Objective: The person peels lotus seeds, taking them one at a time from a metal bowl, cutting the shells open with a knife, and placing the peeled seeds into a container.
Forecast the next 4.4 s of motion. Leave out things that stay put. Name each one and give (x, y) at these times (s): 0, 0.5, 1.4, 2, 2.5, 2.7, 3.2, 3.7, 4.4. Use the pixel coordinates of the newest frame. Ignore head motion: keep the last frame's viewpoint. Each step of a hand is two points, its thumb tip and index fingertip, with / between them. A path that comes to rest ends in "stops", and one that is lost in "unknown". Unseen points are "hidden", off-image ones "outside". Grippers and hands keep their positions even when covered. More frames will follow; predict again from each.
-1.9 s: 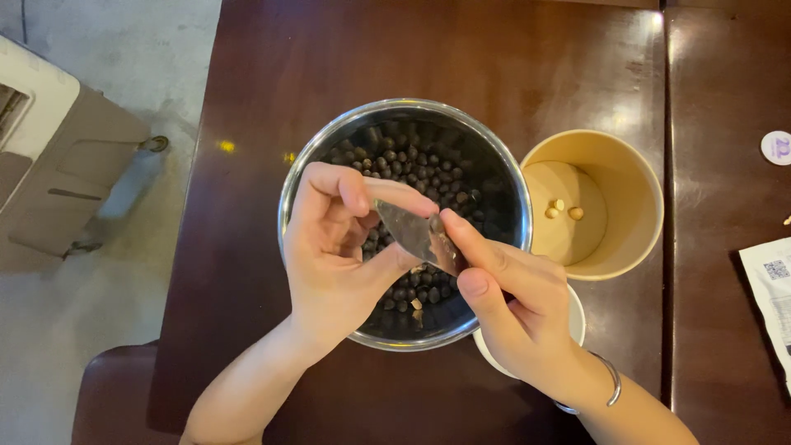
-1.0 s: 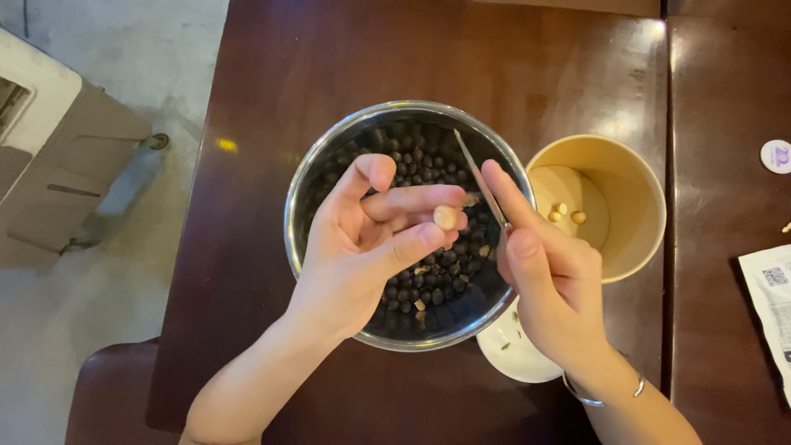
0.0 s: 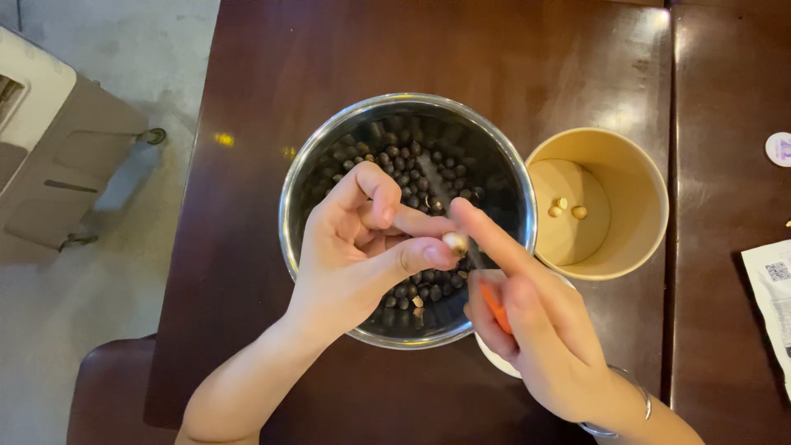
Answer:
knife with orange handle: (470, 250) (475, 254) (451, 238) (474, 242) (518, 244) (555, 201) (596, 168) outside (572, 196)
pale peeled lotus seed: (455, 244) (454, 246) (441, 243) (457, 239) (451, 236) (458, 251) (545, 239) (714, 162) hidden
left hand: (431, 242)/(383, 218) (433, 247)/(383, 223) (433, 249)/(370, 238) (433, 248)/(395, 215) (437, 242)/(395, 208) (452, 258)/(408, 238) (479, 237)/(467, 196) (601, 207)/(610, 149) (508, 248)/(513, 223)
right hand: (521, 290)/(462, 213) (514, 293)/(462, 217) (489, 281)/(453, 228) (511, 286)/(479, 210) (512, 288)/(497, 186) (481, 267)/(519, 166) (557, 255)/(553, 159) (737, 175)/(735, 136) (527, 251)/(526, 225)

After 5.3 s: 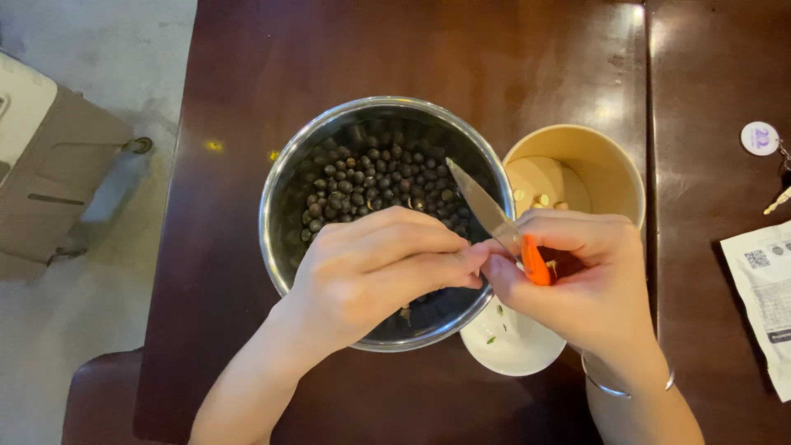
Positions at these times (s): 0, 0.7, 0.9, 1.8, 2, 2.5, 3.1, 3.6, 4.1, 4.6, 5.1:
knife with orange handle: (504, 229) (532, 318) (596, 242) (723, 181) (711, 169) (462, 263) (437, 291) (427, 250) (444, 249) (434, 304) (433, 282)
pale peeled lotus seed: hidden (457, 224) (487, 234) (557, 217) (557, 217) hidden hidden hidden hidden hidden hidden
dark unshelled lotus seed: hidden hidden hidden hidden hidden (447, 232) (423, 255) (423, 256) (439, 268) (424, 267) (431, 260)
left hand: (453, 289)/(469, 260) (453, 235)/(453, 207) (482, 247)/(485, 222) (441, 272)/(443, 239) (443, 266)/(440, 244) (431, 252)/(440, 213) (419, 260)/(402, 240) (428, 259)/(407, 247) (443, 274)/(417, 263) (414, 280)/(411, 261) (428, 276)/(401, 265)
right hand: (495, 271)/(482, 251) (577, 331)/(553, 288) (591, 274)/(568, 217) (728, 164)/(723, 90) (714, 161)/(712, 92) (493, 287)/(482, 221) (454, 307)/(444, 249) (474, 287)/(443, 259) (488, 286)/(469, 273) (451, 323)/(453, 258) (466, 313)/(447, 258)

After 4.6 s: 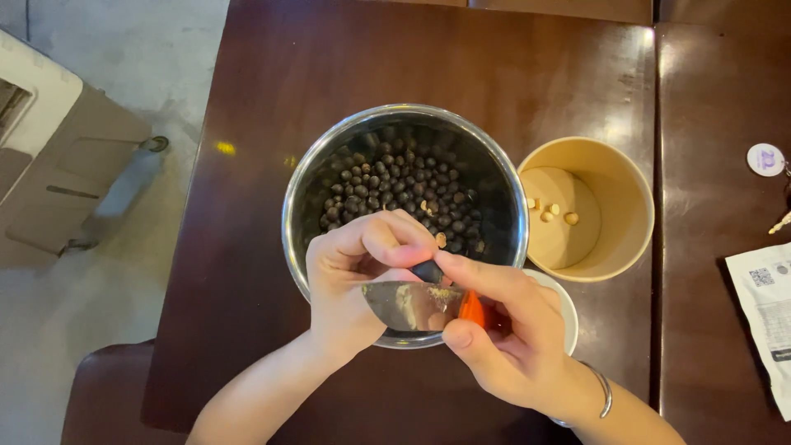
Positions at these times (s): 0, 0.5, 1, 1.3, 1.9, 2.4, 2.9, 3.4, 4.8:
knife with orange handle: (435, 307) (435, 285) (447, 251) (424, 283) (436, 262) (434, 279) (437, 290) (436, 278) (427, 283)
dark unshelled lotus seed: (426, 269) (433, 263) (428, 245) (430, 257) (434, 271) (446, 261) (455, 260) (451, 255) (447, 263)
left hand: (416, 282)/(413, 264) (430, 279)/(404, 267) (428, 257)/(412, 251) (434, 262)/(419, 228) (427, 262)/(426, 243) (426, 260)/(445, 248) (455, 294)/(449, 237) (446, 287)/(448, 247) (440, 276)/(447, 247)
right hand: (450, 326)/(455, 262) (466, 317)/(449, 262) (477, 254)/(445, 263) (439, 308)/(450, 255) (473, 307)/(454, 268) (464, 309)/(462, 268) (454, 311)/(478, 256) (453, 303)/(467, 257) (446, 308)/(467, 267)

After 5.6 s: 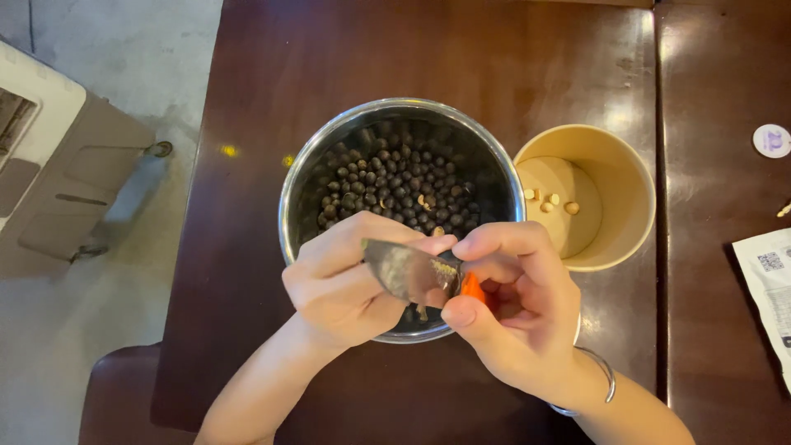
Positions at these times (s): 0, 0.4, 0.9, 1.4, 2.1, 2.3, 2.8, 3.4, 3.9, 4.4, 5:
knife with orange handle: (430, 278) (441, 234) (430, 265) (465, 232) (426, 259) (426, 258) (434, 259) (424, 243) (419, 245) (422, 246) (454, 212)
dark unshelled lotus seed: (449, 256) (442, 255) (442, 244) (441, 243) (430, 234) (426, 233) (443, 242) (417, 213) (416, 215) (418, 223) (424, 211)
left hand: (441, 269)/(437, 239) (440, 257)/(428, 233) (426, 255)/(441, 236) (433, 250)/(440, 227) (417, 248)/(428, 218) (413, 246)/(423, 214) (423, 249)/(438, 244) (407, 228)/(424, 189) (406, 234)/(426, 198) (392, 226)/(408, 203) (417, 216)/(410, 187)
right hand: (451, 308)/(472, 250) (483, 282)/(471, 241) (454, 288)/(466, 239) (503, 258)/(467, 239) (450, 284)/(463, 214) (450, 277)/(466, 232) (458, 281)/(459, 236) (462, 272)/(460, 206) (447, 274)/(437, 204) (457, 276)/(442, 215) (476, 230)/(442, 186)

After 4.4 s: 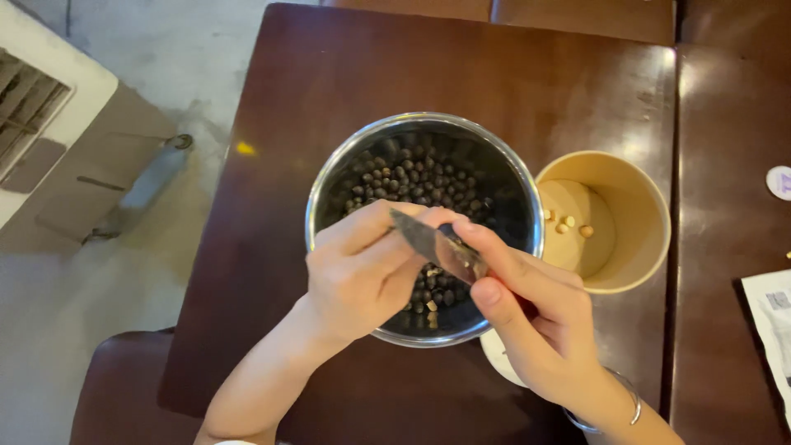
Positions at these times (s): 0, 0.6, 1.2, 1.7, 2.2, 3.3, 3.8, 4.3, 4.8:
knife with orange handle: (447, 253) (478, 224) (466, 245) (489, 239) (443, 288) (495, 256) (487, 226) (494, 237) (508, 247)
dark unshelled lotus seed: (447, 231) (454, 220) (450, 240) (454, 245) (426, 269) (452, 267) (456, 231) (453, 241) (450, 253)
left hand: (422, 232)/(441, 211) (446, 224)/(445, 196) (450, 253)/(442, 226) (459, 264)/(444, 227) (407, 277)/(429, 258) (439, 278)/(449, 250) (452, 244)/(438, 213) (452, 242)/(444, 222) (441, 266)/(448, 232)
right hand: (480, 284)/(468, 225) (499, 242)/(467, 198) (482, 287)/(482, 231) (517, 273)/(486, 245) (474, 301)/(457, 269) (530, 263)/(470, 265) (507, 245)/(483, 229) (520, 260)/(478, 242) (532, 272)/(487, 241)

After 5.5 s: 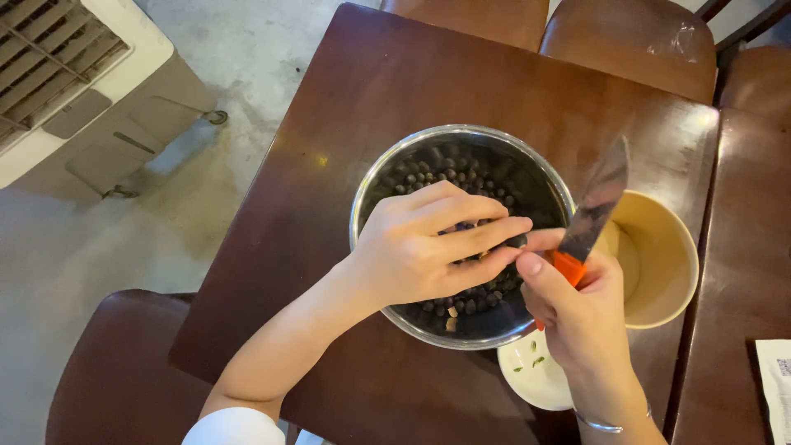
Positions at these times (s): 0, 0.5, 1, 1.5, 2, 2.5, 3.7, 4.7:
knife with orange handle: (581, 237) (595, 247) (600, 225) (588, 228) (562, 232) (572, 237) (602, 244) (580, 230)
dark unshelled lotus seed: (518, 240) (526, 270) (527, 272) (516, 276) (508, 248) (513, 255) (524, 271) (517, 255)
left hand: (509, 244)/(521, 224) (516, 282)/(551, 253) (518, 290)/(533, 269) (511, 293)/(517, 265) (498, 255)/(516, 238) (490, 272)/(512, 243) (507, 282)/(516, 274) (503, 276)/(520, 249)
right hand: (533, 261)/(527, 250) (547, 272)/(540, 265) (546, 285)/(545, 262) (530, 289)/(539, 274) (523, 261)/(517, 249) (531, 275)/(526, 256) (536, 285)/(536, 257) (531, 265)/(522, 256)

